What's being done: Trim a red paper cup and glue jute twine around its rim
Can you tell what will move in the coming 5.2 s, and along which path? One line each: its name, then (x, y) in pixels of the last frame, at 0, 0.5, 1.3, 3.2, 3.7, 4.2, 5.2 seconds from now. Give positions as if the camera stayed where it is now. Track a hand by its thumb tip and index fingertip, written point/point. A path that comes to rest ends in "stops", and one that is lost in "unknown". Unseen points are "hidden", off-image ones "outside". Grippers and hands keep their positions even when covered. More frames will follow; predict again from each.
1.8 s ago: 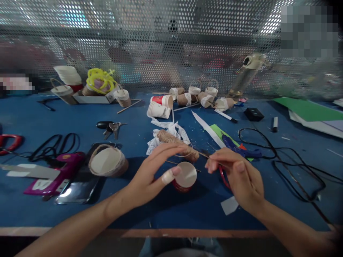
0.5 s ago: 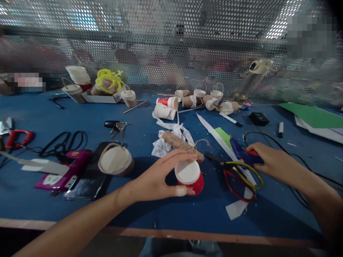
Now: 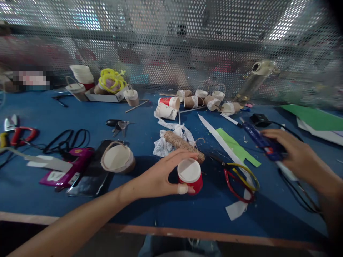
red paper cup: (190, 177) (189, 179) (184, 174) (185, 172) (187, 176) (191, 187) (187, 184)
blue hot glue gun: (265, 143) (254, 149) (242, 185) (243, 152) (245, 155) stops
jute twine strand: (200, 139) hidden hidden hidden hidden hidden (227, 132)
left hand: (194, 195)/(200, 157) (195, 190)/(195, 164) (192, 176)/(191, 160) (190, 178)/(187, 149) (192, 186)/(190, 151) (194, 213)/(199, 163) (196, 187)/(197, 165)
right hand: (264, 148)/(258, 141) (234, 154)/(235, 149) (220, 182)/(234, 188) (246, 158)/(243, 152) (259, 158)/(244, 146) (203, 152)/(190, 157) (230, 140)/(217, 151)

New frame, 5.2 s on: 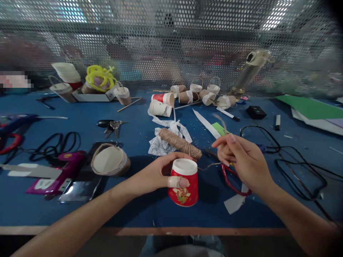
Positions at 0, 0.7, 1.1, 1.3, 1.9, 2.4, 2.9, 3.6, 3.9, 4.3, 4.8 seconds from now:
red paper cup: (183, 183) (179, 174) (179, 176) (177, 180) stops
jute twine strand: (223, 127) (198, 157) (196, 162) (192, 167) (192, 170) (193, 172) stops
left hand: (192, 185)/(193, 162) (186, 164)/(188, 153) (186, 165)/(188, 158) (185, 163)/(188, 160) (185, 160)/(188, 162) (192, 172)/(188, 162) (191, 170)/(188, 163) (190, 167)/(188, 163) (189, 167)/(188, 164) (186, 163)/(188, 163) (189, 167)/(189, 163)
right hand: (225, 135)/(213, 147) (204, 155)/(198, 157) (199, 165)/(199, 172) (199, 167)/(195, 169) (195, 174)/(198, 176) (196, 174)/(201, 179) (197, 177)/(200, 180) (196, 177)/(199, 182) (196, 177)/(199, 181) (194, 175)/(198, 180) (194, 174)/(197, 178)

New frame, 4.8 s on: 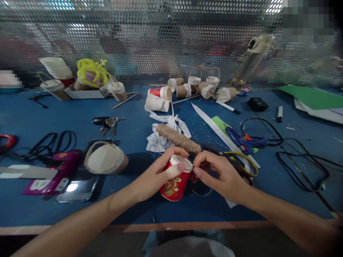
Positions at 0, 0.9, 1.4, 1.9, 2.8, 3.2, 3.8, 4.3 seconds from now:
right hand: (193, 170)/(196, 174) (191, 172)/(191, 170) (191, 171)/(192, 172) (193, 171)/(192, 169) (197, 171)/(191, 175) (194, 172)/(193, 176) (191, 170)/(193, 172) (190, 171)/(193, 167)

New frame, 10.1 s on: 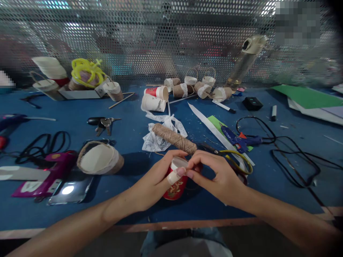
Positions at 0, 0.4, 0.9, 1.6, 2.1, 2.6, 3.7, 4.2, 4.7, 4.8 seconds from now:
red paper cup: (175, 179) (176, 180) (176, 183) (176, 180) (176, 180) (176, 181) (173, 172) (168, 181) (171, 174) (171, 174)
twine-wrapped cup basket with handle: (100, 158) (100, 158) (100, 158) (100, 158) (100, 158) (100, 158) (100, 158) (103, 155) (120, 132) (120, 131)
right hand: (186, 172)/(188, 175) (189, 172)/(190, 176) (189, 172)/(188, 175) (189, 171)/(187, 174) (193, 173)/(187, 172) (194, 167)/(192, 164) (179, 189)/(178, 158) (176, 198)/(173, 165) (180, 189)/(176, 158) (180, 189)/(176, 158)

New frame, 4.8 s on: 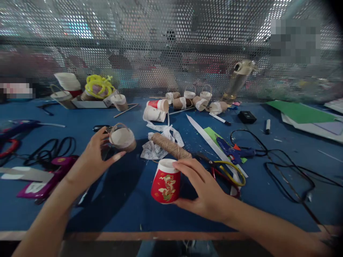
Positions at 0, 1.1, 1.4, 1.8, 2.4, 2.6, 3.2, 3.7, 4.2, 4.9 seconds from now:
red paper cup: (166, 182) (167, 179) (173, 172) (168, 161) (170, 165) (170, 166) (168, 163) (174, 165) (183, 165) (183, 170)
blue hot glue gun: (234, 151) (234, 151) (234, 151) (234, 151) (235, 152) (240, 147) (229, 142) (203, 159) (214, 160) (215, 161)
jute twine strand: hidden hidden hidden (182, 173) (185, 168) (185, 171) (182, 174) (185, 182) (188, 191) (190, 191)
left hand: (122, 149)/(107, 130) (140, 178)/(145, 157) (180, 184)/(175, 149) (176, 168)/(172, 147) (174, 169)/(174, 152) (171, 169)/(176, 154) (174, 174)/(172, 148) (181, 180)/(177, 151) (167, 157)/(172, 147) (171, 158)/(174, 143)
right hand: (174, 198)/(171, 167) (175, 193)/(174, 163) (175, 188)/(178, 158) (244, 155)/(232, 149) (245, 157)/(234, 148) (248, 151)/(238, 144) (212, 147)/(210, 151) (178, 172)/(184, 150) (190, 168)/(194, 152) (188, 171)/(190, 155)

